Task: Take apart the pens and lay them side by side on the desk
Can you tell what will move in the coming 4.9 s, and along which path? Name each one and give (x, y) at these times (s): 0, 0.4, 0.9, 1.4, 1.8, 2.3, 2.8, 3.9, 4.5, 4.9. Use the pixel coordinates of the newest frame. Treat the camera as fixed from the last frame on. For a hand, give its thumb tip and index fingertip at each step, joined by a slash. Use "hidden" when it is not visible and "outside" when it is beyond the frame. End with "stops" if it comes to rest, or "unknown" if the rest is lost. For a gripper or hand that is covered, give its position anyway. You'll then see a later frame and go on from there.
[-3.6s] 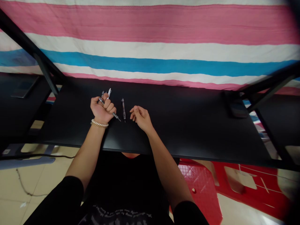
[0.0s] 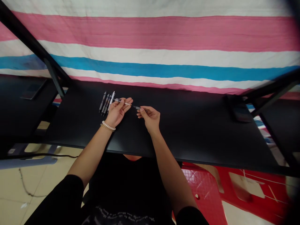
gray click pen: (127, 104) (130, 107) (129, 106) (128, 106) (129, 106) (127, 107) (120, 111) hidden hidden hidden
bunch of dark and white pens: (108, 103) (108, 103) (108, 103) (108, 103) (108, 103) (108, 103) (108, 103) (108, 103) (137, 103) (144, 102)
left hand: (125, 99)/(126, 100) (129, 102)/(129, 102) (128, 100)/(128, 101) (126, 100)/(127, 101) (127, 100)/(127, 101) (127, 100)/(128, 101) (108, 95)/(114, 107) (103, 95)/(100, 94) (134, 108)/(133, 98) (146, 105)/(139, 96)
right hand: (140, 108)/(140, 107) (139, 107)/(136, 114) (135, 111)/(135, 110) (136, 109)/(135, 111) (136, 110)/(135, 115) (137, 109)/(136, 122) (138, 108)/(134, 112) (131, 113)/(132, 119) (136, 111)/(136, 115) (131, 118)/(138, 101)

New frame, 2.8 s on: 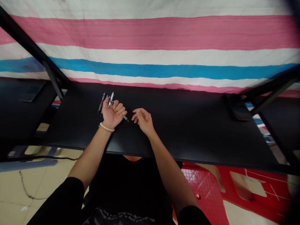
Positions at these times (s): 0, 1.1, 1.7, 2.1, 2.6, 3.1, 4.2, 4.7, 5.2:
bunch of dark and white pens: (110, 99) (106, 104) (132, 103) (136, 103) (138, 110) (139, 115) (135, 111) (135, 113) (135, 115)
left hand: (107, 96)/(113, 108) (102, 96)/(99, 95) (133, 108)/(132, 98) (144, 106)/(138, 97) (147, 111)/(142, 105) (152, 115)/(153, 112) (141, 103)/(144, 109) (141, 102)/(140, 105) (142, 106)/(141, 108)
right hand: (137, 109)/(133, 113) (130, 114)/(131, 120) (135, 111)/(135, 115) (130, 119)/(137, 101) (129, 117)/(131, 108) (128, 117)/(128, 113) (129, 116)/(133, 110) (131, 113)/(132, 113) (131, 113)/(131, 116)

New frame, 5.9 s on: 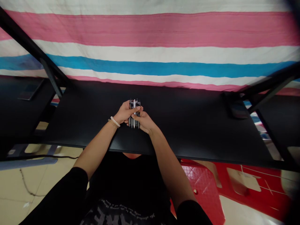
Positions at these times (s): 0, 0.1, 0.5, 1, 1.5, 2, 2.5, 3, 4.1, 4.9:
bunch of dark and white pens: (135, 114) (134, 114) (134, 113) (134, 113) (134, 113) (134, 112) (134, 114) (136, 121) (137, 119) (137, 117)
left hand: (142, 107)/(139, 107) (142, 106)/(139, 107) (141, 105)/(137, 106) (141, 106)/(138, 106) (141, 105)/(137, 106) (131, 94)/(137, 100) (129, 100)/(135, 96) (140, 113)/(144, 110) (141, 117)/(145, 111) (141, 118)/(143, 106)
right hand: (129, 114)/(129, 114) (129, 115)/(129, 114) (127, 118)/(127, 117) (128, 119)/(128, 117) (128, 119)/(127, 117) (129, 119)/(128, 118) (129, 118)/(129, 119) (129, 121)/(128, 117) (140, 137)/(139, 135) (133, 131)/(140, 120)

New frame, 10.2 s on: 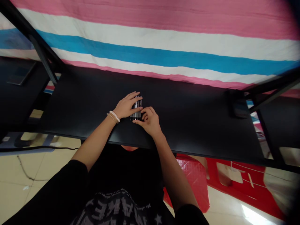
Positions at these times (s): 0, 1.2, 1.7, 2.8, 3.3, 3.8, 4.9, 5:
gray click pen: hidden hidden hidden hidden (144, 107) (150, 107) (134, 94) (134, 94)
left hand: (141, 108)/(143, 99) (142, 108)/(142, 94) (141, 108)/(143, 97) (141, 105)/(141, 94) (134, 92)/(134, 90) (132, 91)/(131, 91) (130, 87)/(130, 89) (130, 87)/(129, 89)
right hand: (132, 121)/(140, 114) (133, 121)/(140, 115) (132, 121)/(140, 115) (141, 113)/(145, 112) (145, 112)/(148, 111) (146, 113)/(145, 112) (140, 96)/(136, 99) (140, 97)/(136, 96)

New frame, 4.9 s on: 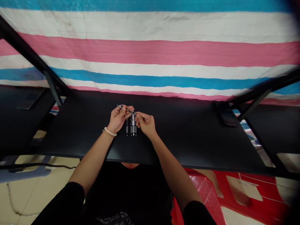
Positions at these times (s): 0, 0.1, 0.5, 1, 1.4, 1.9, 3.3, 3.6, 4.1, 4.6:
gray click pen: (130, 112) (130, 112) (129, 111) (129, 110) (128, 109) (131, 112) (128, 111) (117, 116) (110, 116) (101, 109)
left hand: (127, 107)/(126, 108) (126, 106)/(126, 108) (125, 105)/(125, 106) (124, 105)/(124, 106) (119, 102)/(120, 104) (127, 106)/(127, 107) (125, 105)/(125, 107) (104, 100)/(112, 109) (97, 102)/(104, 105) (108, 106)/(98, 100)
right hand: (136, 114)/(133, 116) (136, 114)/(133, 114) (135, 116)/(136, 112) (135, 116)/(135, 114) (139, 113)/(138, 110) (137, 113)/(135, 118) (137, 114)/(136, 123) (141, 112)/(137, 118) (142, 112)/(138, 119) (134, 123)/(133, 123)

